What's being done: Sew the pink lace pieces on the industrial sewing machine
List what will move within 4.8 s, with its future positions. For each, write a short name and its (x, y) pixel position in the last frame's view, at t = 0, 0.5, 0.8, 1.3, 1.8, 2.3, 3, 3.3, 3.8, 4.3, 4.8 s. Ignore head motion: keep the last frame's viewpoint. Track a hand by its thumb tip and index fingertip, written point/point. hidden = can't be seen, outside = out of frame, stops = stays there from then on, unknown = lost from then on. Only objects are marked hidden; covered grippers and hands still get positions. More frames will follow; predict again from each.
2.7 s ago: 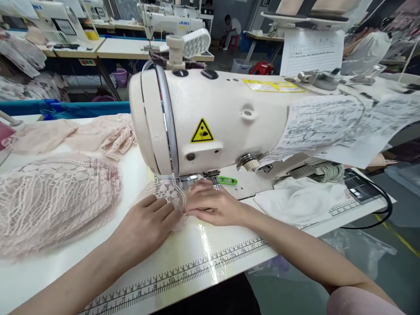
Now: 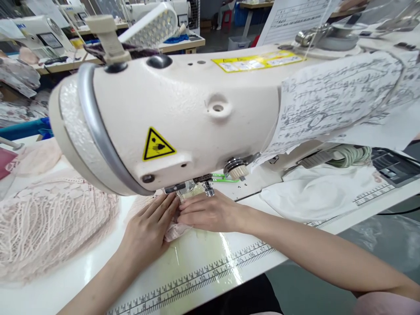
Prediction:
pink lace piece: (159, 212) (162, 210) (163, 209) (153, 205) (148, 201) (150, 202) (154, 202) (154, 202) (152, 201) (148, 200) (147, 200)
left hand: (174, 223)/(179, 199) (179, 222)/(183, 199) (178, 220)/(184, 196) (173, 223)/(180, 209) (167, 217)/(171, 209) (167, 216)/(174, 200) (174, 214)/(178, 196) (173, 212)/(178, 194) (171, 214)/(176, 205) (167, 214)/(171, 206) (165, 214)/(173, 203)
right hand: (184, 220)/(180, 222) (188, 212)/(183, 213) (190, 207)/(183, 207) (186, 211)/(180, 209) (176, 214)/(174, 214) (184, 204)/(178, 204) (188, 195)/(183, 197) (189, 193)/(184, 192) (193, 193)/(182, 194) (177, 203)/(169, 199) (178, 205)/(172, 204)

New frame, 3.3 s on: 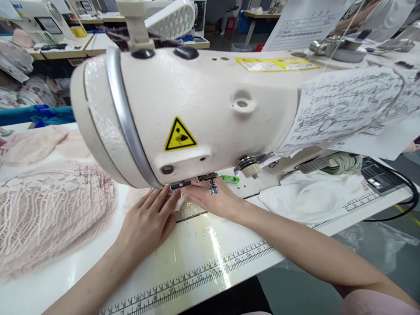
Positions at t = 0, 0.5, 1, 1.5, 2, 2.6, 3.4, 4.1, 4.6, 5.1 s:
left hand: (173, 210)/(179, 191) (171, 211)/(176, 203) (168, 211)/(171, 204) (165, 211)/(174, 200) (159, 210)/(172, 192) (165, 210)/(176, 191) (169, 211)/(178, 191) (167, 212)/(178, 194) (162, 209)/(173, 192) (166, 209)/(175, 193)
right hand: (189, 191)/(184, 190) (194, 191)/(182, 192) (178, 200)/(170, 196) (179, 203)/(172, 201) (180, 204)/(176, 211) (184, 200)/(178, 207) (188, 195)/(185, 195) (188, 194)/(184, 189) (186, 195)/(179, 197) (182, 200)/(177, 206)

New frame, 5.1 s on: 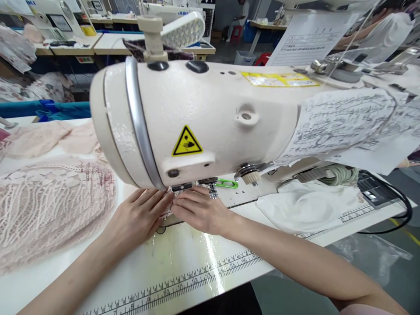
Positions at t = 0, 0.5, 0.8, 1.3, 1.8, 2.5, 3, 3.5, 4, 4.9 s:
pink lace piece: (148, 192) (150, 192) (147, 191) (148, 191) (146, 191) (146, 194) (140, 196) (139, 197) (136, 194) (133, 189)
left hand: (165, 209)/(175, 194) (170, 209)/(176, 193) (170, 208)/(175, 191) (172, 208)/(178, 191) (169, 208)/(179, 193) (171, 211)/(180, 198) (174, 209)/(182, 194) (173, 208)/(180, 193) (174, 210)/(176, 192) (176, 212)/(176, 191)
right hand: (182, 202)/(177, 208) (187, 199)/(179, 203) (190, 197)/(181, 200) (195, 191)/(182, 191) unknown

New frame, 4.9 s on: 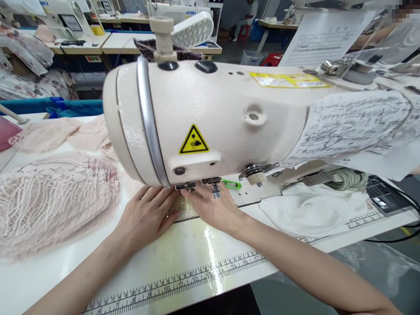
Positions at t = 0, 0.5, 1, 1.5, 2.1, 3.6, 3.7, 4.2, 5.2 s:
pink lace piece: (138, 186) (137, 183) (137, 179) (140, 176) (134, 182) (151, 172) (150, 181) (153, 226) (155, 227)
green thread snips: (229, 185) (229, 185) (229, 185) (229, 185) (229, 185) (212, 186) (221, 191) (219, 194) (165, 298)
left hand: (178, 210)/(179, 190) (180, 210)/(181, 189) (180, 211)/(181, 188) (180, 212)/(179, 189) (180, 211)/(176, 187) (140, 142)/(134, 138) (119, 173)/(119, 173) outside/(150, 308) outside
right hand: (198, 195)/(182, 186) (197, 197)/(182, 188) (198, 195)/(182, 187) (196, 195)/(182, 185) (200, 195)/(183, 185) (217, 183)/(218, 186) (230, 193)/(223, 182) (236, 199)/(229, 194) (197, 284)/(169, 269)

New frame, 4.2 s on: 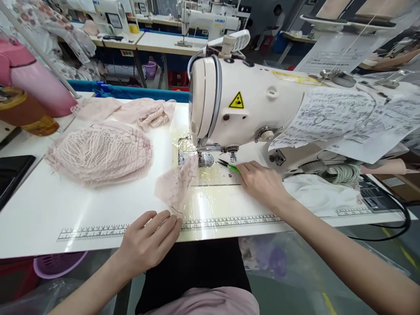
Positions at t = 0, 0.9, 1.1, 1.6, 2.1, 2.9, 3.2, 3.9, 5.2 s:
pink lace piece: (177, 184) (179, 185) (179, 185) (179, 185) (179, 185) (186, 167) (184, 161) (177, 145) hidden
pink lace piece: (100, 153) (100, 153) (100, 153) (100, 153) (100, 153) (100, 153) (100, 153) (111, 152) (181, 195)
green thread snips: (232, 167) (194, 217) (193, 216) (243, 178) hidden hidden hidden hidden (250, 163)
left hand: (173, 224)/(181, 221) (174, 248)/(184, 243) (177, 246)/(185, 243) unknown
right hand: (246, 172)/(239, 170) (213, 214)/(194, 204) (210, 215)/(194, 206) (239, 178)/(238, 170) (228, 161)/(231, 163) (235, 160)/(232, 159) (241, 156)/(235, 155) (237, 160)/(233, 163) (220, 167)/(211, 171)

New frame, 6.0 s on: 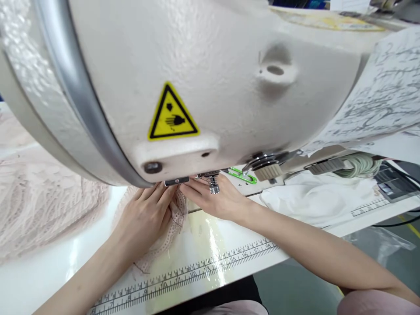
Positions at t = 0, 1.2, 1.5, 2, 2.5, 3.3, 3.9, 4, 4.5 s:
pink lace piece: (157, 226) (159, 225) (149, 218) (156, 198) (159, 201) (150, 204) (149, 201) (150, 201) (154, 199)
left hand: (171, 202)/(177, 182) (167, 209)/(178, 191) (133, 291)/(153, 279) (155, 221)/(168, 211) (161, 208)/(173, 199) (155, 207)/(174, 188) (159, 205)/(172, 185) (161, 205)/(172, 185) (169, 205)/(174, 183)
right hand: (196, 186)/(185, 184) (198, 188)/(183, 187) (203, 190)/(187, 196) (184, 210)/(184, 211) (186, 206)/(182, 208) (177, 212)/(171, 210) (179, 204)/(174, 204) (180, 202)/(177, 202) (189, 195)/(182, 195)

